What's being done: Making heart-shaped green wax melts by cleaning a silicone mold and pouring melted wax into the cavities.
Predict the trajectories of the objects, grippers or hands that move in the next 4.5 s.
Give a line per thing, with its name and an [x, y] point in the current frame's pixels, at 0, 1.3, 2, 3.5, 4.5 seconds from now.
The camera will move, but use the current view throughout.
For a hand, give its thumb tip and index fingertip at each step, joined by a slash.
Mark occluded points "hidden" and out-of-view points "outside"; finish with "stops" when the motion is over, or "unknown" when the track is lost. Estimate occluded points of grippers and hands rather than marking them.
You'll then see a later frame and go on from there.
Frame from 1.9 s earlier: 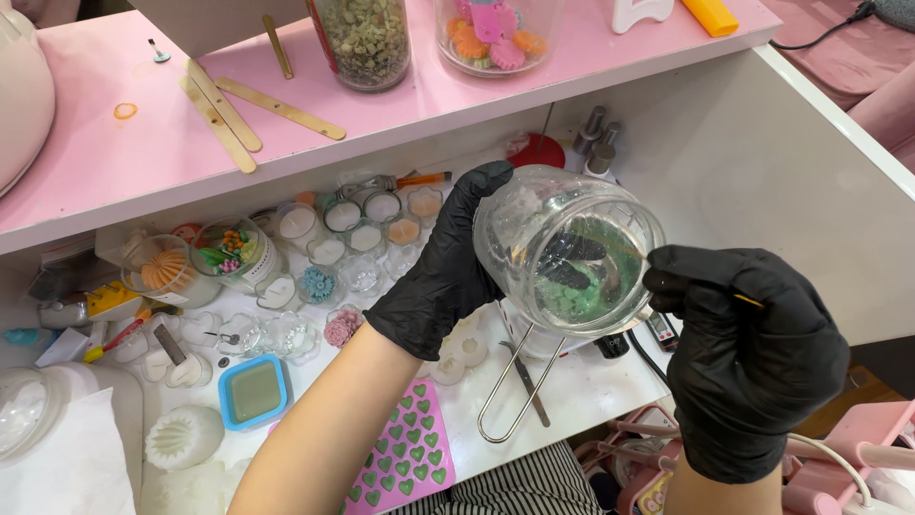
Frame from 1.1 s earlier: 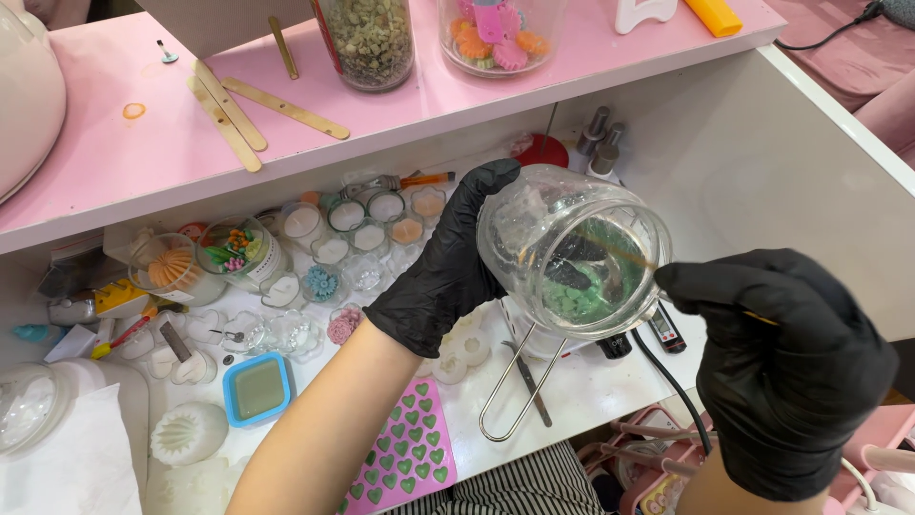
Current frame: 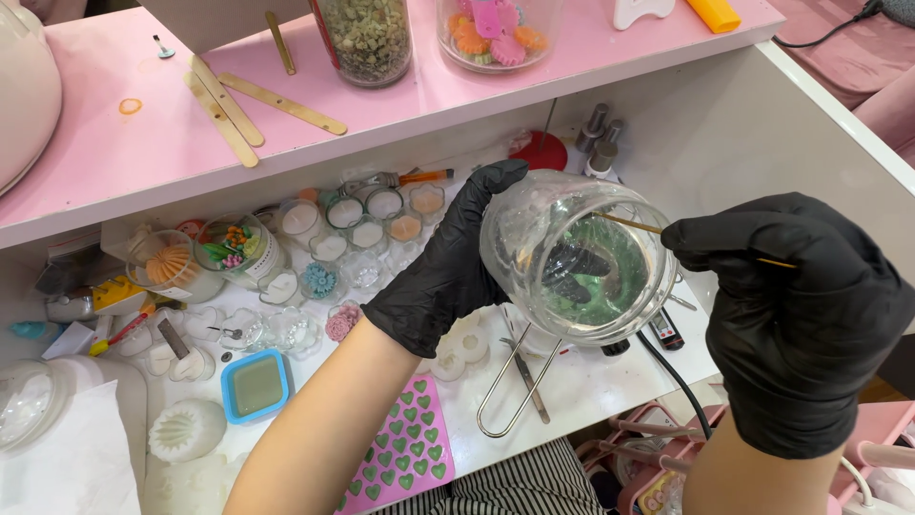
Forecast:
clear glass jar: [576, 256] [571, 221] [584, 207] [606, 199] [599, 193]
long gold spoon: [675, 235] [664, 254] [667, 229] [654, 243] [656, 253]
left hand: [503, 172]/[543, 185] [494, 153]/[523, 145] [567, 176]/[564, 120] [592, 170]/[587, 101] [588, 190]/[579, 88]
right hand: [736, 229]/[754, 245] [715, 253]/[732, 240] [720, 236]/[699, 224] [707, 252]/[688, 240] [699, 260]/[684, 247]

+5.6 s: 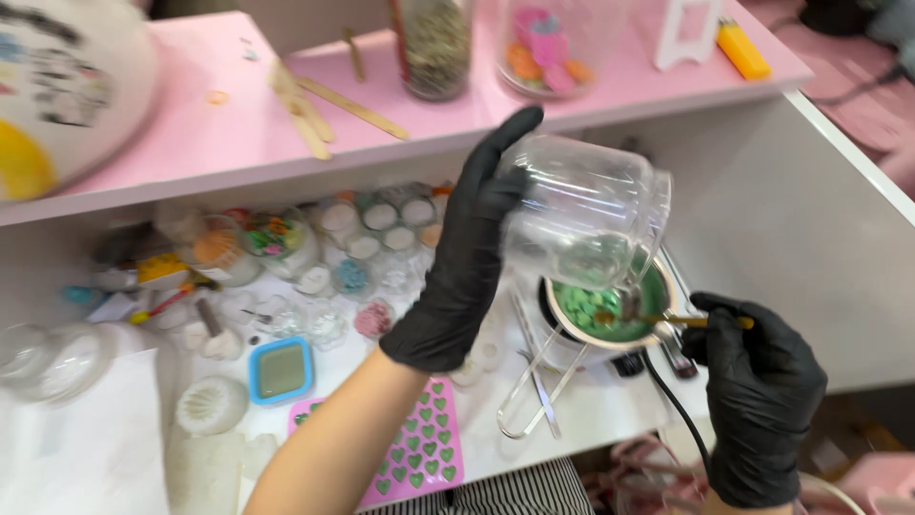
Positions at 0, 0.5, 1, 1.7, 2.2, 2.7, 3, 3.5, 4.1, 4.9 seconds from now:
clear glass jar: [583, 210] [244, 172] [255, 140] hidden hidden hidden hidden hidden hidden hidden
long gold spoon: [672, 319] [655, 341] [633, 368] [633, 368] hidden hidden hidden hidden hidden hidden
curved metal tweezers: [540, 389] [540, 389] [540, 389] [540, 389] [556, 424] outside outside outside [416, 513] [397, 503]
left hand: [548, 199]/[531, 129] [146, 243]/[233, 176] [188, 214]/[253, 175] [114, 287]/[112, 278] outside outside outside outside outside outside

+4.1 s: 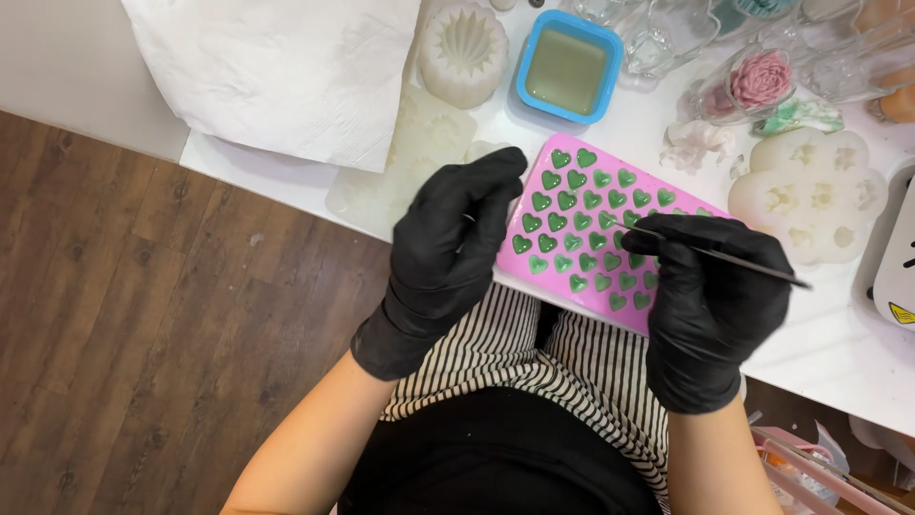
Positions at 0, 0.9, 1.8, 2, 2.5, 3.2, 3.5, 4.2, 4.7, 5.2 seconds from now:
curved metal tweezers: [708, 253] [652, 231] [686, 216] [664, 204] [647, 185] [639, 181] [641, 181] [644, 181] [673, 178] [649, 156]
left hand: [512, 207]/[515, 171] [492, 213]/[505, 182] [499, 223]/[516, 175] [485, 213]/[502, 166] [483, 220]/[504, 169] [489, 223]/[506, 171] [491, 222]/[509, 171] [517, 231]/[531, 169] [529, 235]/[541, 174] [481, 204]/[526, 181]
right hand: [659, 239]/[673, 240] [611, 229]/[624, 218] [646, 209]/[663, 191] [633, 203]/[642, 191] [611, 188]/[620, 174] [605, 185]/[621, 175] [609, 188]/[623, 174] [613, 190]/[625, 170] [636, 179]/[655, 163] [616, 163]/[621, 147]

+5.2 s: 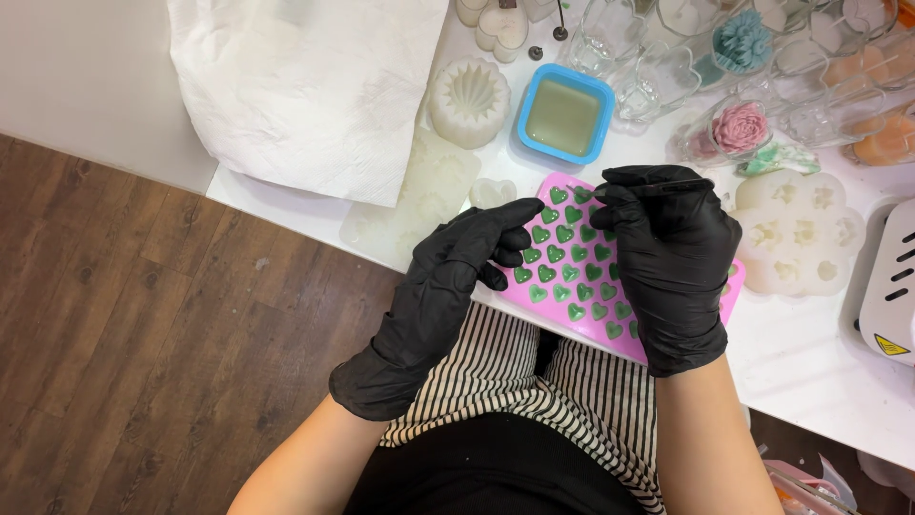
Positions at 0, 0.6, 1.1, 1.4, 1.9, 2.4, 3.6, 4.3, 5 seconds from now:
curved metal tweezers: [643, 190] [650, 191] [647, 192] [630, 184] [649, 182] [654, 196] [682, 209] [651, 208] [666, 204]
left hand: [490, 229]/[532, 209] [487, 227]/[528, 209] [486, 226]/[527, 208] [487, 226]/[527, 208] [489, 226]/[528, 207] [492, 233]/[532, 209] [482, 195]/[548, 192] [465, 181]/[550, 189] [469, 182]/[553, 192]
right hand: [615, 194]/[620, 180] [617, 197]/[627, 181] [616, 197]/[626, 181] [600, 193]/[607, 173] [622, 186]/[628, 170] [625, 200]/[633, 185] [651, 205]/[657, 192] [625, 213]/[625, 196] [638, 204]/[646, 186]

